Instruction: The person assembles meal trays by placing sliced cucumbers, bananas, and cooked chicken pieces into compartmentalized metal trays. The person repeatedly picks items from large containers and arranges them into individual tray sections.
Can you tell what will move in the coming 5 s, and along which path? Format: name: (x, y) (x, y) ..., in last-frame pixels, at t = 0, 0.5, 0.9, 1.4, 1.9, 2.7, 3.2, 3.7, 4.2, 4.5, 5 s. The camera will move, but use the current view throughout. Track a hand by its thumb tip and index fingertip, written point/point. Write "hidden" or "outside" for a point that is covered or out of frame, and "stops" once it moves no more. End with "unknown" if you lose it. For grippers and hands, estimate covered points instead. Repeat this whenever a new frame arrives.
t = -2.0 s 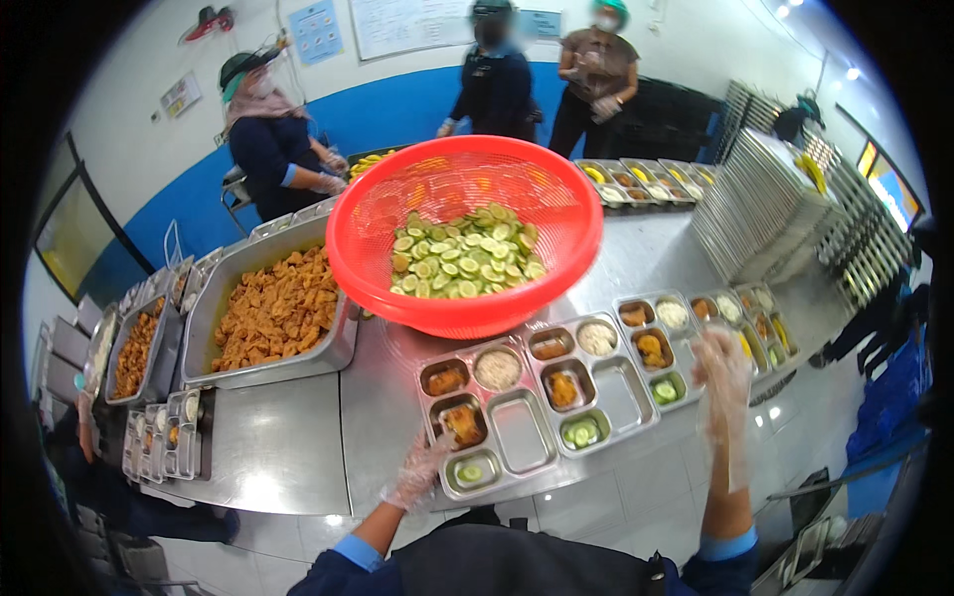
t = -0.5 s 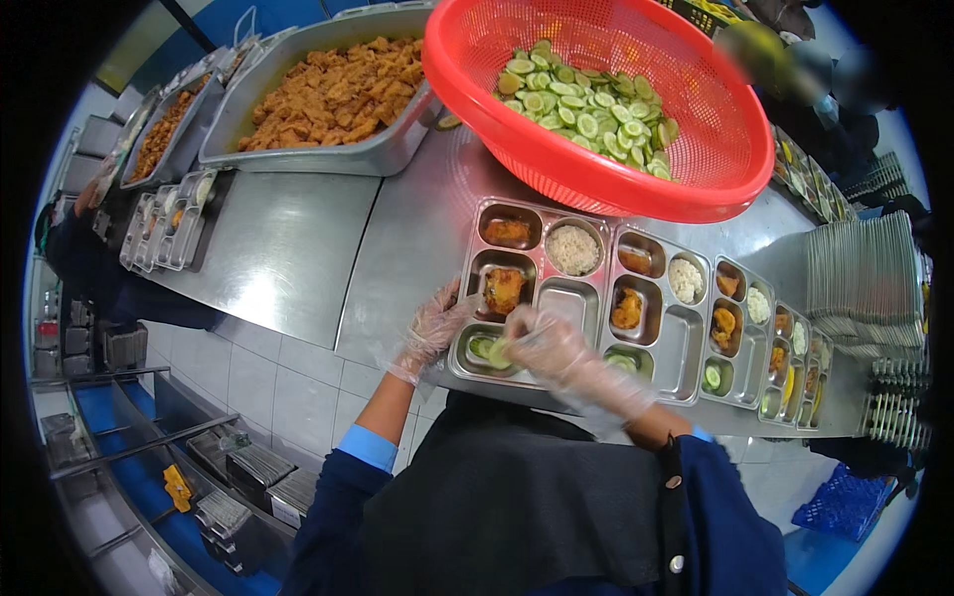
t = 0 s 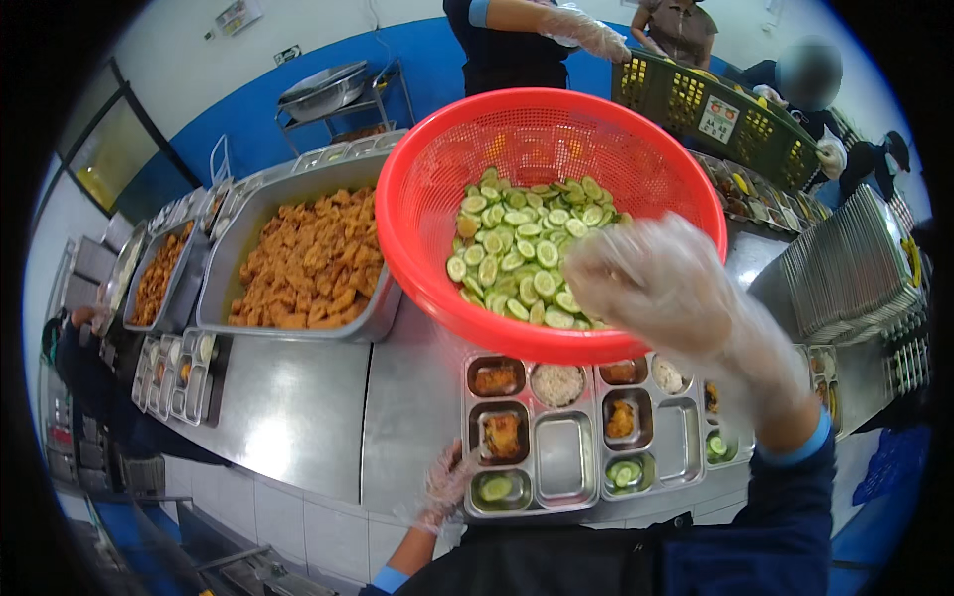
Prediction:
white paper slip: hidden hidden hidden (785, 251) (785, 251) (785, 251) (785, 251) (785, 251) (776, 253) (789, 250) (639, 276)
cucumber slice: hidden hidden (460, 230) (550, 237) (668, 363) (732, 450) stops
left hand: (473, 456)/(466, 441) (478, 463)/(481, 450) (474, 459)/(475, 445) (460, 444)/(456, 432) (435, 424)/(424, 398) (436, 398)/(426, 378) (463, 402)/(448, 378) (466, 418)/(463, 418) (455, 417)/(452, 415) stops
right hand: (581, 300)/(584, 296) (497, 271)/(494, 264) (472, 236)/(477, 242) (570, 246)/(541, 228) (725, 394)/(740, 378) (747, 439)/(768, 408) (770, 434)/(787, 408) (747, 258)/(746, 248) (792, 262)/(792, 255) (790, 277)/(788, 271) (619, 310)/(613, 294)

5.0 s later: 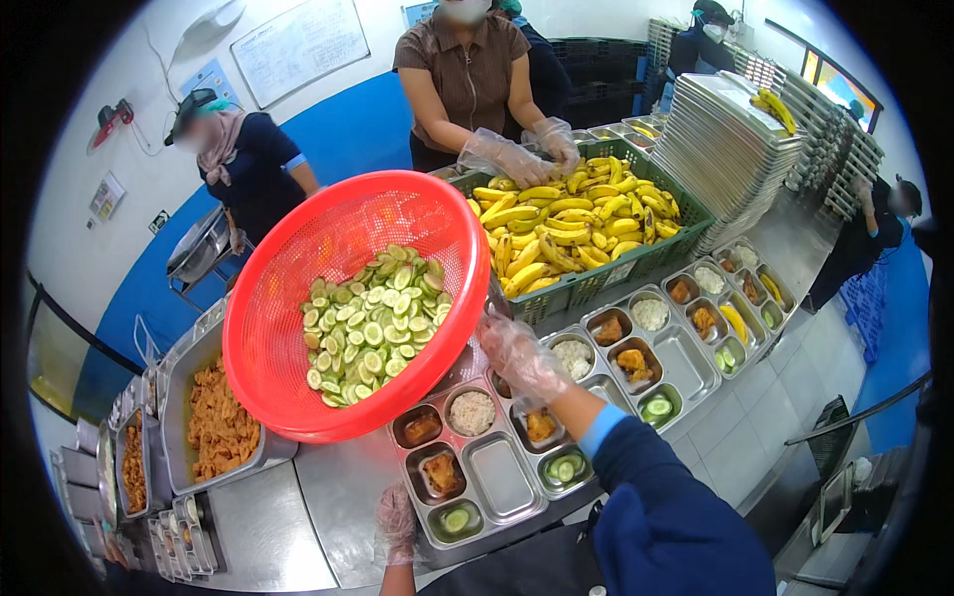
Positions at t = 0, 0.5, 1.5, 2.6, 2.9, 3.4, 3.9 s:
yellow banana: hidden hidden (580, 210) (596, 420) stops
yellow banana: hidden hidden hidden hidden hidden (535, 229) (498, 487)
white paper slip: (489, 310) (483, 339) hidden hidden hidden hidden hidden
left hand: (402, 485)/(406, 485) (407, 488)/(408, 492) (365, 556)/(363, 551) (353, 577)/(351, 568) outside outside (348, 567)/(342, 557)
right hand: (490, 344)/(480, 334) (500, 354)/(499, 350) (577, 220)/(568, 213) (603, 377)/(602, 368) (537, 223)/(536, 215) (568, 237)/(553, 232) (495, 460)/(496, 448)

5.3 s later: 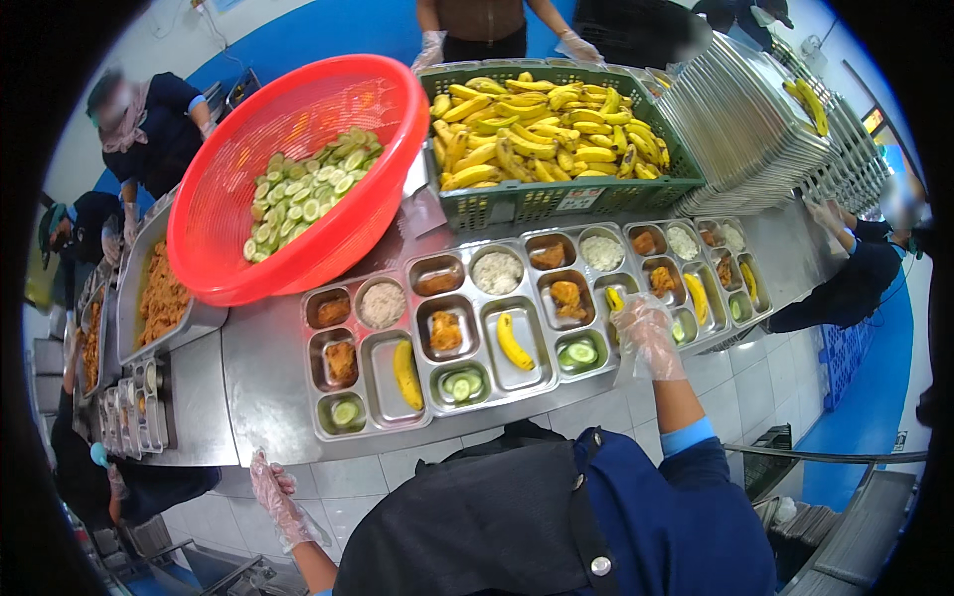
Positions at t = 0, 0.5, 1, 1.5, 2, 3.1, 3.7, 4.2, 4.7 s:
metal compartment tray: (149, 405) (149, 405) (149, 405) (149, 405) (136, 385) (95, 377) stops
metal compartment tray: (128, 411) (128, 411) (128, 411) (128, 411) (159, 384) (104, 375) stops
metal compartment tray: hidden (117, 386) (117, 386) (117, 386) (140, 390) (118, 378) stops
yellow banana: (616, 302) (563, 379) hidden hidden hidden hidden hidden hidden hidden
golden fried piece: hidden hidden hidden hidden hidden hidden (114, 305) (115, 356) (114, 352)
golden fried piece: hidden hidden hidden hidden hidden hidden hidden (120, 303) (90, 344)
left hand: (257, 456)/(260, 452) (254, 495)/(258, 488) (186, 477)/(188, 469) (119, 427)/(123, 427) (124, 405)/(122, 391) (112, 372)/(112, 364) (124, 324)/(125, 309) (117, 315)/(120, 298) (90, 354)/(91, 334)
right hand: (619, 313)/(626, 307) (386, 400)/(396, 389) (231, 408)/(237, 400) (174, 394)/(183, 373) (159, 403)/(162, 379) (118, 365)/(119, 351) (117, 312)/(116, 306) (119, 356)/(115, 344) (85, 352)/(87, 342)

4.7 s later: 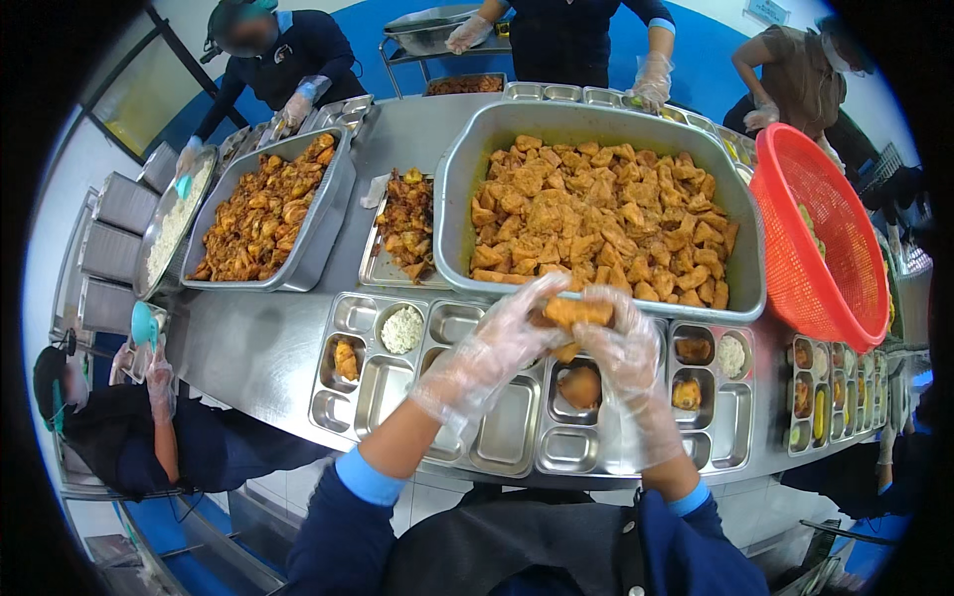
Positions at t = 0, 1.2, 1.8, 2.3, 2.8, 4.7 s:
metal compartment tray: hidden (215, 346) (215, 346) (241, 358) (272, 361) (268, 362)
golden fried piece: (575, 311) (487, 331) stops
golden fried piece: (566, 350) (610, 340) stops
golden fried piece: hidden (500, 249) (376, 301) (369, 316) stops
golden fried piece: hidden hidden hidden hidden (544, 190) (302, 315)
left hand: (565, 336)/(562, 284) (337, 395)/(319, 378) (253, 395)/(237, 384) (268, 381)/(268, 370) (328, 382)/(318, 379) (316, 395)/(316, 375)
right hand: (581, 328)/(584, 303) (494, 267)/(490, 257) (348, 312)/(346, 302) (415, 274)/(411, 256) (531, 201)/(535, 198) (545, 261)/(550, 266)

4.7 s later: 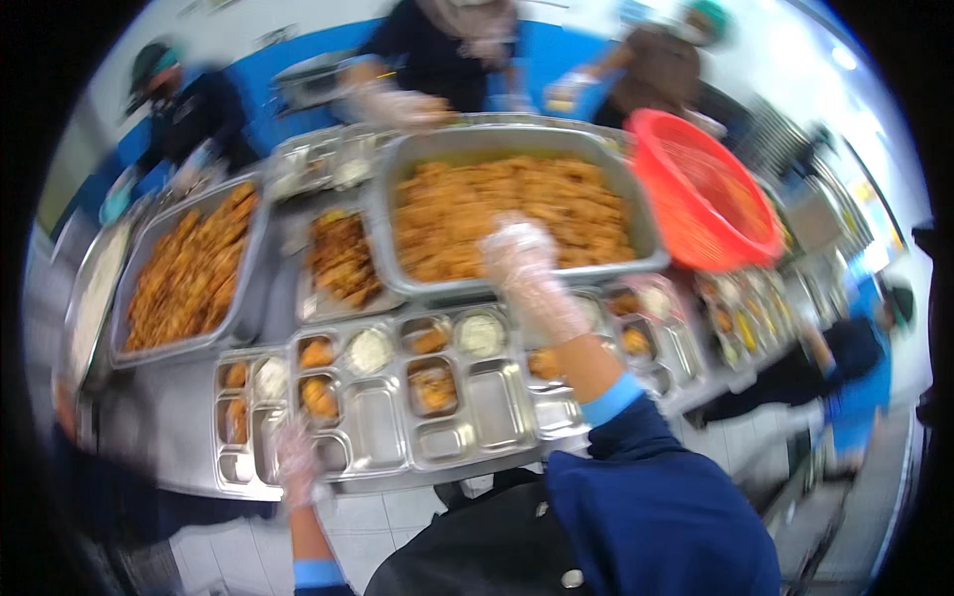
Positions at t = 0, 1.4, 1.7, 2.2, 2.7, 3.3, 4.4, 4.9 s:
metal compartment tray: (648, 331) (697, 330) (716, 321) (724, 313) stops
metal compartment tray: (569, 365) hidden hidden (674, 326) stops
metal compartment tray: (462, 387) hidden hidden (606, 346) stops
metal compartment tray: (350, 405) hidden hidden (522, 366) stops
metal compartment tray: (253, 420) hidden hidden (418, 387) stops
right hand: (493, 262)/(497, 265) (663, 369)/(676, 345) (693, 362)/(702, 339) (736, 213)/(732, 209) (686, 214)/(679, 224) (649, 236)/(652, 232) (639, 231)/(637, 225) (690, 213)/(689, 208)

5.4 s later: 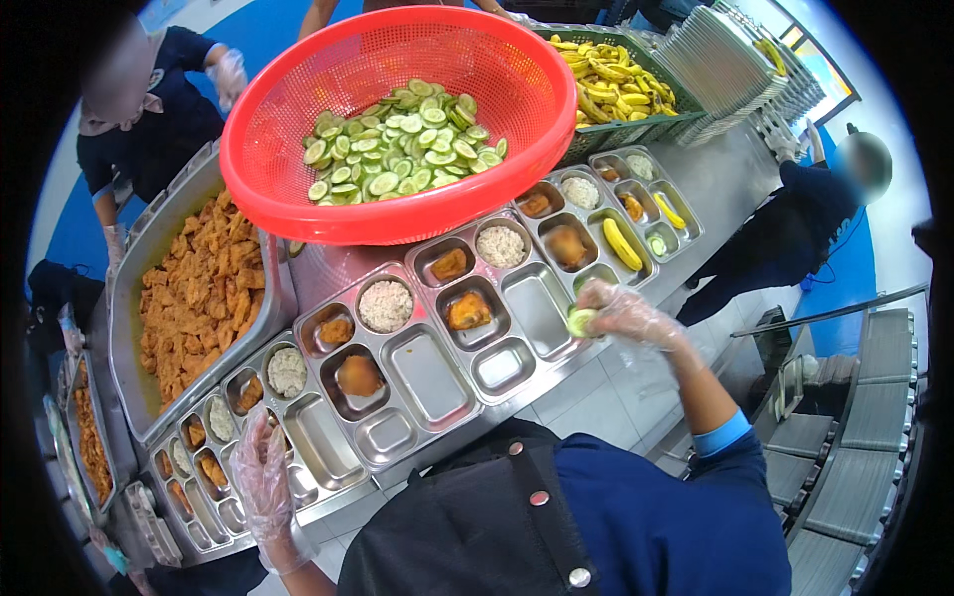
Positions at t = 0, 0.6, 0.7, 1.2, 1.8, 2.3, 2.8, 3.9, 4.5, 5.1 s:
metal compartment tray: (294, 425) (294, 425) (294, 425) (294, 425) (294, 425) (294, 425) (294, 425) (294, 425) (294, 425) (308, 412)
cucumber slice: (583, 320) (500, 366) (500, 366) (500, 366) (500, 366) (500, 366) (500, 366) hidden hidden hidden
cucumber slice: hidden hidden hidden hidden (360, 192) (375, 438) (395, 432) (395, 432) (395, 432) hidden
cucumber slice: hidden hidden hidden hidden hidden hidden hidden (365, 443) (295, 460) hidden
cucumber slice: hidden hidden hidden hidden hidden hidden hidden (412, 371) (400, 383) (390, 392)
left hand: (277, 439)/(261, 416) (275, 447)/(258, 429) (277, 449)/(260, 432) (292, 459)/(280, 455) (297, 472)/(290, 466) (299, 469)/(286, 454) (276, 461)/(270, 454) (341, 435)/(361, 410) (291, 456)/(292, 443) (202, 474)/(192, 485)
right hand: (581, 325)/(578, 308) (508, 223)/(495, 214) (458, 137)/(455, 135) (383, 167)/(390, 164) (363, 180)/(364, 181) (390, 435)/(377, 431) (406, 131)/(393, 128) (421, 370)/(414, 352) (516, 340)/(514, 318) (381, 407)/(381, 397)

